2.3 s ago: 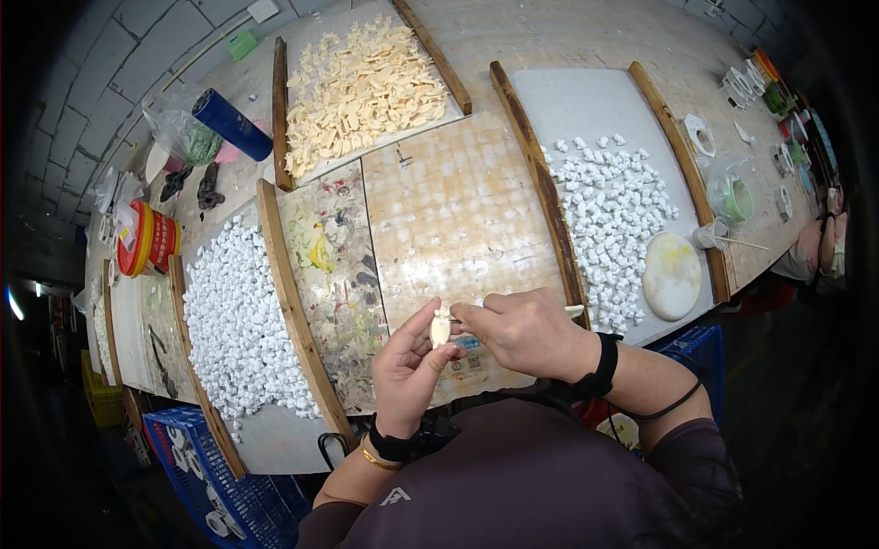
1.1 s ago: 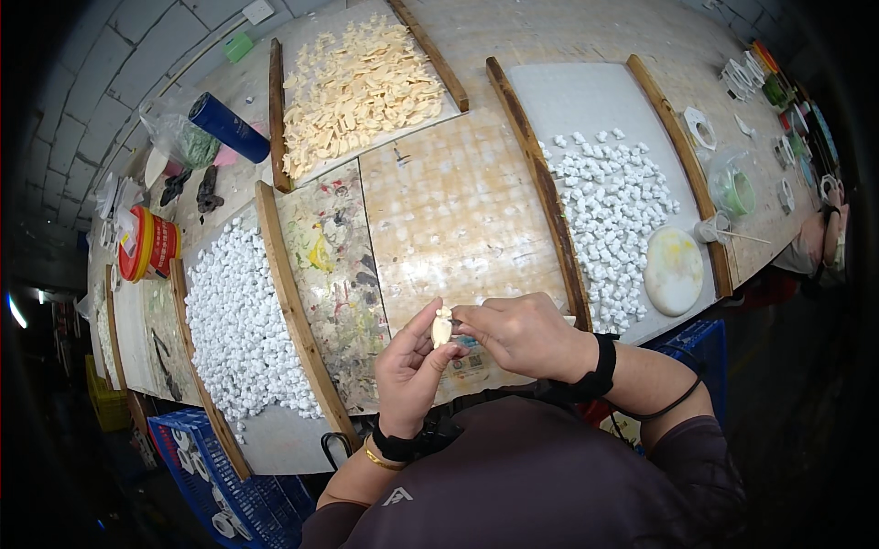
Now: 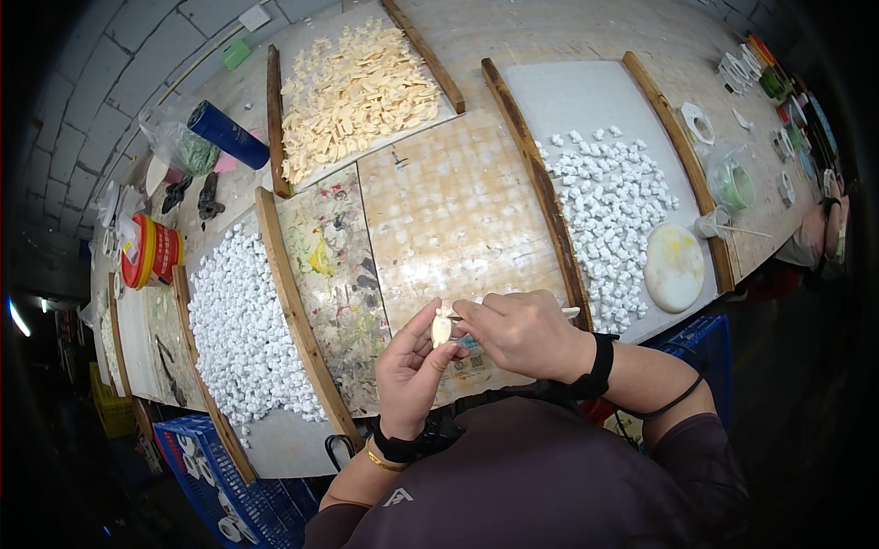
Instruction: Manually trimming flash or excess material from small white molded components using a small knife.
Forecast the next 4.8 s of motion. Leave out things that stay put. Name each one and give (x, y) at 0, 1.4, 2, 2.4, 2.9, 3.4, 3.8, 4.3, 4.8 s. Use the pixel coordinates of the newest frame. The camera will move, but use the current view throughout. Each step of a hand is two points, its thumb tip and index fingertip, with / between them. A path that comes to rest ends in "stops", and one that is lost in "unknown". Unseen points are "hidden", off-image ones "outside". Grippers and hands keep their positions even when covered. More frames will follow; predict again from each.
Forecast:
cream molded figurine: (441, 328) (447, 334) (447, 329) (450, 332) (446, 326) (443, 327) (445, 328) (450, 334) (453, 341)
left hand: (453, 346)/(436, 301) (459, 349)/(443, 307) (460, 346)/(443, 304) (460, 349)/(446, 308) (458, 344)/(442, 303) (458, 343)/(439, 303) (462, 343)/(438, 302) (465, 349)/(446, 308) (466, 356)/(453, 313)
right hand: (466, 331)/(470, 314) (469, 335)/(469, 323) (473, 327)/(481, 317) (480, 336)/(485, 327) (475, 332)/(479, 321) (480, 330)/(480, 319) (475, 334)/(478, 321) (477, 336)/(480, 329) (479, 336)/(485, 333)

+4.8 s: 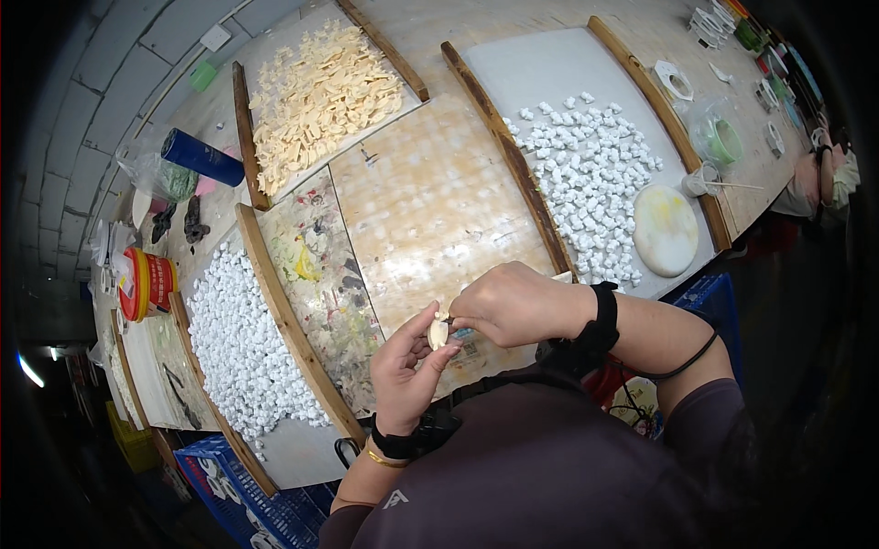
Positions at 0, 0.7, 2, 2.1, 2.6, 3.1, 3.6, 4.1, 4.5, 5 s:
cream molded figurine: (438, 332) (429, 318) (425, 319) (425, 320) (430, 325) (429, 322) (430, 324) (438, 333) (441, 330) (436, 323)
left hand: (453, 346)/(435, 304) (442, 336)/(422, 294) (447, 332)/(419, 296) (447, 333)/(417, 297) (447, 342)/(422, 303) (447, 336)/(423, 299) (449, 336)/(419, 303) (456, 348)/(431, 310) (457, 348)/(435, 306) (454, 340)/(432, 301)
right hand: (464, 325)/(470, 321) (466, 312)/(457, 304) (465, 325)/(460, 306) (465, 326)/(457, 304) (465, 326)/(462, 314) (470, 318)/(461, 305) (466, 329)/(466, 315) (470, 327)/(465, 318) (472, 326)/(468, 321) (473, 319)/(473, 313)

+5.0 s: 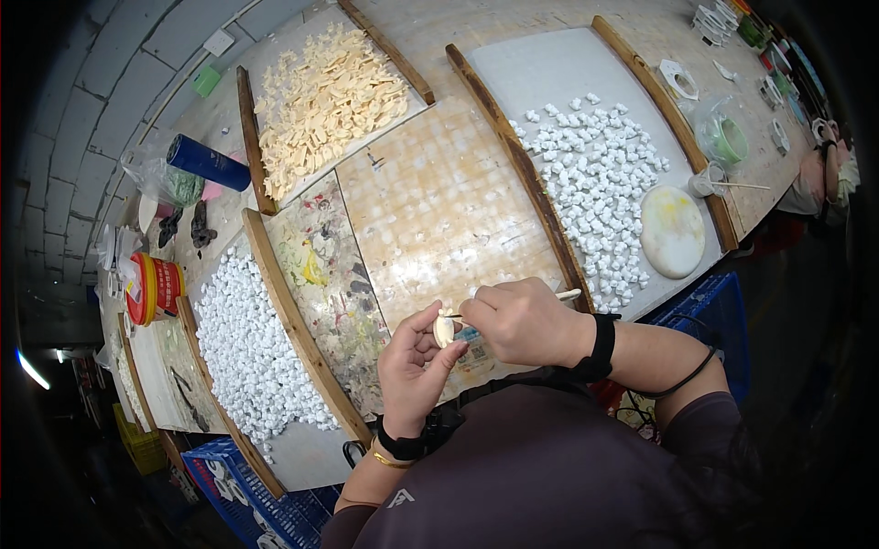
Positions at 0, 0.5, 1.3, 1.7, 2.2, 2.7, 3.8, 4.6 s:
left hand: (462, 344)/(439, 306) (466, 355)/(448, 313) (457, 347)/(437, 305) (460, 344)/(435, 306) (463, 349)/(441, 311) (466, 355)/(447, 315) (433, 333)/(429, 299) (435, 336)/(431, 310)

